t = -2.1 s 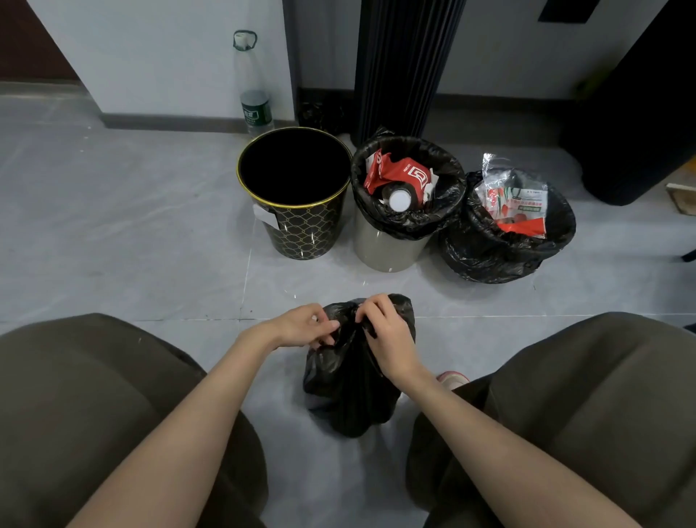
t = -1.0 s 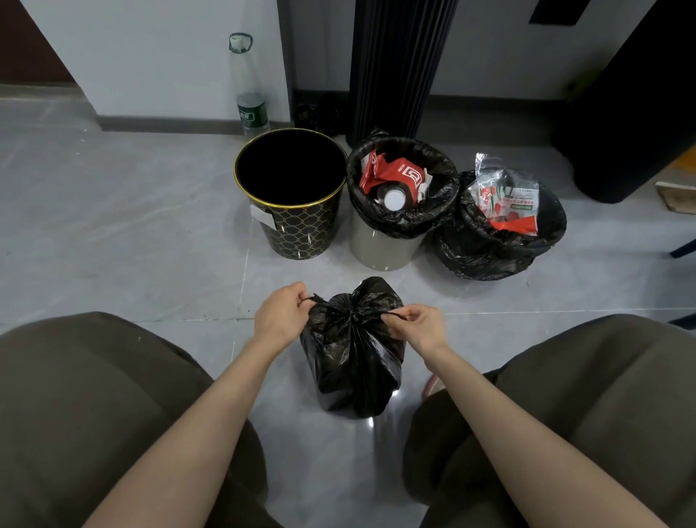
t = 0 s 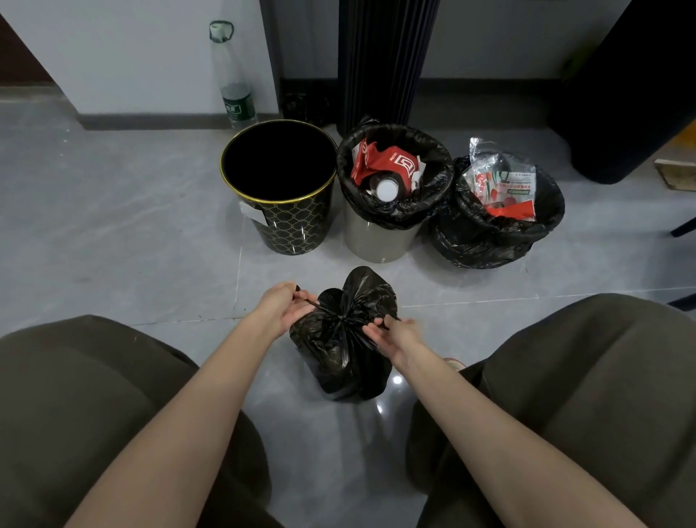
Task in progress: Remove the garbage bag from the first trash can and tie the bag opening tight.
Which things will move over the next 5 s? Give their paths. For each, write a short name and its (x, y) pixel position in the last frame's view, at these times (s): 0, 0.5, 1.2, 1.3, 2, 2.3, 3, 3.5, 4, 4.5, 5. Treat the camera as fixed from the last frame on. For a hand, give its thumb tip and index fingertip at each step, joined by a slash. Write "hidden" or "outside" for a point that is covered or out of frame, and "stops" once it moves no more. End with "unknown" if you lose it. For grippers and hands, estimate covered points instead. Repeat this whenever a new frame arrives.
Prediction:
knotted black garbage bag: (346, 335) (330, 339) (333, 337) (336, 334) (340, 336) (340, 339) (334, 334) (340, 338) (340, 339) (345, 338) (347, 339)
left hand: (294, 290)/(300, 289) (314, 295)/(315, 308) (279, 314)/(282, 316) (287, 301)/(288, 305) (336, 308)/(343, 311) (336, 311)/(343, 314) (302, 296)/(302, 317) (323, 265)/(315, 288) (329, 283)/(324, 286) (322, 306)/(324, 300) (346, 315)/(339, 287)
right hand: (384, 320)/(383, 316) (366, 275)/(369, 280) (376, 316)/(378, 311) (379, 298)/(384, 301) (362, 280)/(360, 270) (342, 299)/(344, 295) (345, 291)/(345, 299) (338, 313)/(335, 326) (336, 299)/(336, 322) (342, 305)/(339, 305) (343, 310)/(351, 314)

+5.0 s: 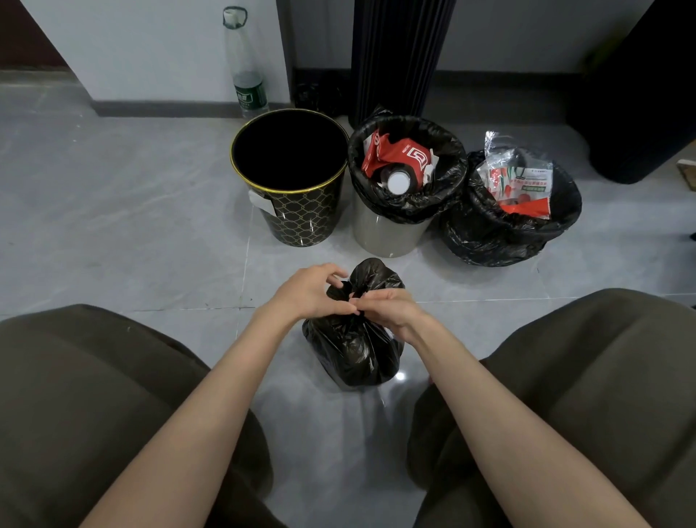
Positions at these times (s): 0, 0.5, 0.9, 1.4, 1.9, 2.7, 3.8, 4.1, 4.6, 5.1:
knotted black garbage bag: (353, 332) (357, 331) (357, 332) (353, 332) (355, 332) (347, 345) stops
left hand: (353, 307)/(346, 279) (346, 314)/(346, 309) (342, 313)/(340, 307) (331, 276)/(392, 266) (330, 285)/(348, 286) (346, 309)/(346, 308) (341, 318)/(342, 319) (346, 321)/(347, 322) (339, 304)/(342, 298) (328, 331)/(325, 303)
right hand: (350, 303)/(358, 307) (350, 302)/(354, 304) (350, 314)/(348, 305) (372, 313)/(360, 309) (391, 311)/(367, 308) (359, 309)/(352, 299) (372, 302)/(374, 306) (369, 305)/(380, 322) (373, 294)/(394, 268) (358, 328)/(355, 324)

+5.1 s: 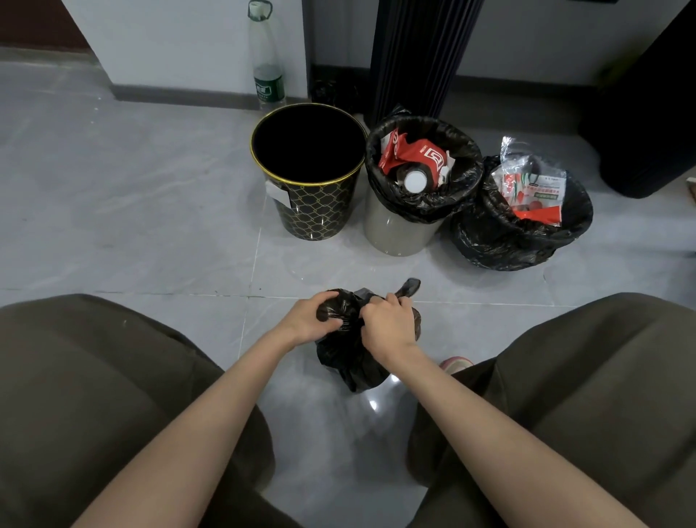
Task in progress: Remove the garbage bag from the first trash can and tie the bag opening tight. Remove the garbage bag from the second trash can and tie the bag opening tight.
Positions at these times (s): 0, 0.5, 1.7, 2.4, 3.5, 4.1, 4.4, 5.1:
knotted black garbage bag: (359, 337) (337, 320) (294, 251) (273, 249) stops
black garbage bag with red packaging: (423, 167) (423, 167) (423, 167) (422, 165) (420, 225) stops
beige plastic trash can: (409, 202) (409, 202) (409, 202) (408, 201) (407, 256) (402, 254) stops
left hand: (340, 322)/(338, 295) (302, 294)/(303, 281) (255, 222)/(246, 196) (380, 186)/(383, 158) (369, 270)/(357, 264) (377, 265)/(376, 267) (373, 266)/(382, 267) (386, 246)/(399, 251)
right hand: (370, 321)/(366, 317) (340, 288)/(332, 295) (328, 221)/(316, 209) (437, 211)/(432, 188) (436, 274)/(424, 265) (459, 280)/(461, 277) (443, 292)/(432, 297) (466, 247)/(475, 249)

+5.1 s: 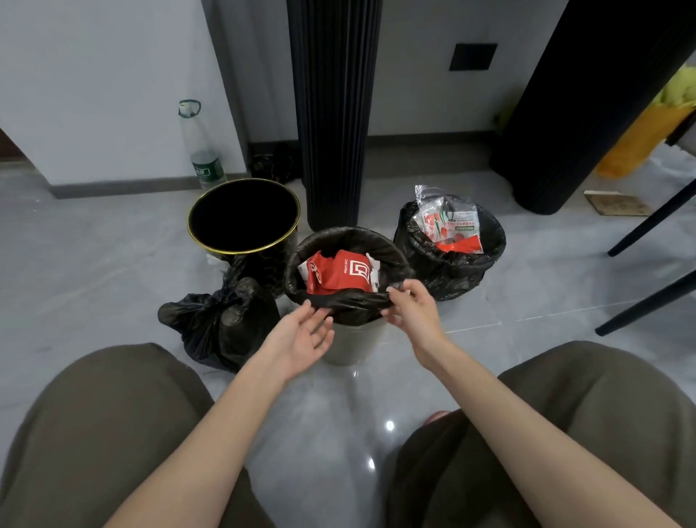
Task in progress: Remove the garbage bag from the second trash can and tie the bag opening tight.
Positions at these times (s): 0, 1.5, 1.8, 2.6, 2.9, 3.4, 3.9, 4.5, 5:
left hand: (316, 303)/(328, 305) (288, 254)/(290, 262) (307, 253)/(272, 256) (274, 225)/(278, 225) (289, 250)/(300, 257) (300, 299)/(290, 270) (315, 308)/(295, 313) (321, 294)/(324, 297) (318, 299)/(319, 304)
right hand: (388, 291)/(394, 292) (391, 246)/(385, 265) (369, 245)/(378, 242) (362, 215)/(357, 222) (360, 245)/(374, 234) (362, 280)/(367, 261) (363, 326)/(359, 295) (340, 291)/(321, 248) (339, 288)/(305, 270)

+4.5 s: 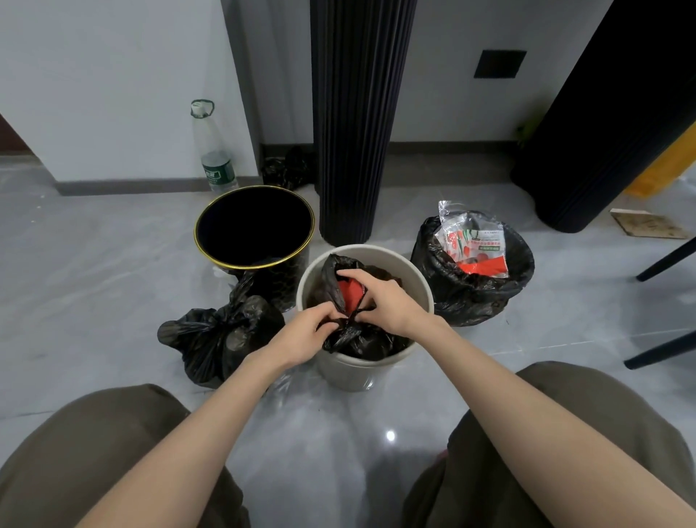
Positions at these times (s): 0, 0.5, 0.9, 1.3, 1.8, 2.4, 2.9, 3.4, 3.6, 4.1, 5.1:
black garbage bag with red packaging: (362, 310) (363, 310) (361, 311) (358, 312) (369, 299) (503, 219) (470, 255) (395, 308) (357, 352) (319, 401) (321, 400)
beige plastic trash can: (362, 318) (362, 318) (362, 318) (362, 318) (364, 327) (371, 263) (374, 235) (375, 242) stops
left hand: (337, 322)/(339, 325) (333, 328)/(335, 334) (328, 330)/(335, 334) (300, 286)/(305, 311) (327, 333)/(327, 340) (349, 287)/(359, 287) (357, 252)/(358, 244) (358, 264)/(361, 249) (343, 315)/(323, 269) (268, 370)/(284, 368) (217, 361)/(227, 350)
right hand: (357, 320)/(339, 271) (356, 314)/(319, 292) (342, 311)/(334, 311) (359, 285)/(354, 283) (380, 242)/(377, 236) (564, 133)/(576, 116) (515, 177)/(520, 163) (414, 243)/(412, 232) (383, 301)/(379, 295) (319, 363)/(314, 350) (446, 362)/(436, 354)

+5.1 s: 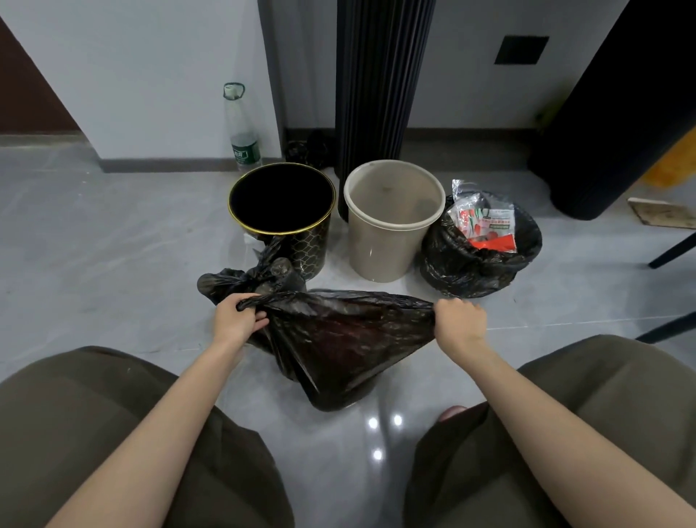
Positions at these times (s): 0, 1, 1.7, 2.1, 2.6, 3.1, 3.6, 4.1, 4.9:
black garbage bag with red packaging: (339, 343) (354, 355) (357, 363) (359, 364) (362, 362) (361, 364) (360, 369) (361, 367) (347, 363)
left hand: (251, 305)/(259, 297) (283, 311)/(297, 305) (283, 307)/(301, 302) (280, 351)/(320, 299) (316, 321)/(327, 325) (313, 322)/(300, 346) (312, 309)/(312, 328) (320, 302)/(335, 320) (322, 305)/(326, 303)
right hand: (451, 316)/(443, 312) (313, 358)/(348, 293) (304, 345)/(307, 343) (322, 340)/(321, 344) (321, 342)/(322, 335) (328, 343)/(330, 340) (321, 347)/(326, 346) (331, 342)/(330, 332) (401, 368)/(394, 315)

